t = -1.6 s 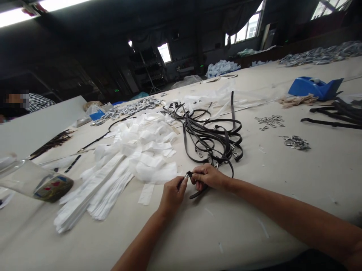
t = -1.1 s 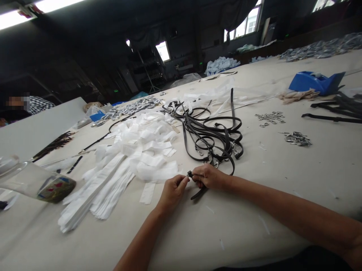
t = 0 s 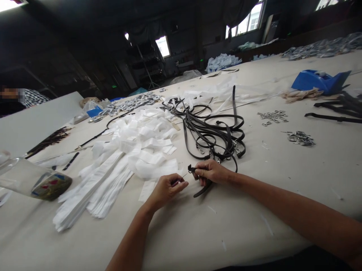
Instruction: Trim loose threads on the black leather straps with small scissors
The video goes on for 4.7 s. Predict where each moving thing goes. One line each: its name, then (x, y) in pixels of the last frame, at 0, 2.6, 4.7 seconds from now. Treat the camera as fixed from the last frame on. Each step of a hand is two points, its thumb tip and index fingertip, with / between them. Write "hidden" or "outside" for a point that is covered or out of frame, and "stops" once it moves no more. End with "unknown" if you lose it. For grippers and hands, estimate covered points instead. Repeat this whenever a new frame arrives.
left hand: (188, 180)/(185, 184) (180, 171)/(178, 166) unknown
right hand: (193, 172)/(197, 179) (192, 176)/(188, 178) (279, 116)/(280, 118)

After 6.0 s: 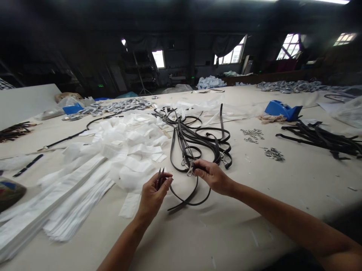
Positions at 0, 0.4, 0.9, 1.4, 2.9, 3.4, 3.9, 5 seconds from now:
small thread scissors: (160, 179) (178, 180) (171, 183) (167, 179) hidden hidden (166, 187) (172, 186)
black leather strap with clasp: (195, 166) (190, 171) (186, 181) (185, 187) hidden hidden (178, 183) (182, 182)
left hand: (174, 178)/(172, 176) (190, 178)/(189, 171) (181, 182)/(181, 184) (179, 177)/(177, 189) unknown
right hand: (194, 170)/(191, 170) (193, 172)/(190, 178) (190, 183)/(184, 184) (190, 187)/(186, 194) unknown

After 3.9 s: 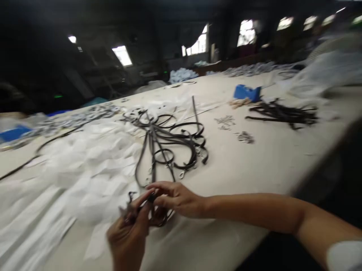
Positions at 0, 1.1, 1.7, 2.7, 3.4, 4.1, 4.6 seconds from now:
small thread scissors: (127, 215) (139, 208) (138, 212) (141, 211) (150, 206) (149, 204) (151, 202)
black leather strap with clasp: (154, 196) (152, 197) (153, 200) (154, 198) (159, 184) (157, 183) (158, 187)
left hand: (146, 207)/(143, 197) (155, 200)/(153, 192) (153, 205)/(156, 195) (156, 201)/(158, 192) (156, 203)/(161, 197) (156, 204)/(161, 204) (154, 206)/(161, 199)
right hand: (153, 204)/(143, 191) (159, 199)/(154, 198) (153, 203)/(146, 197) (151, 198)/(150, 204) (156, 184)/(158, 192) (155, 186)/(155, 189) (155, 189)/(159, 197)

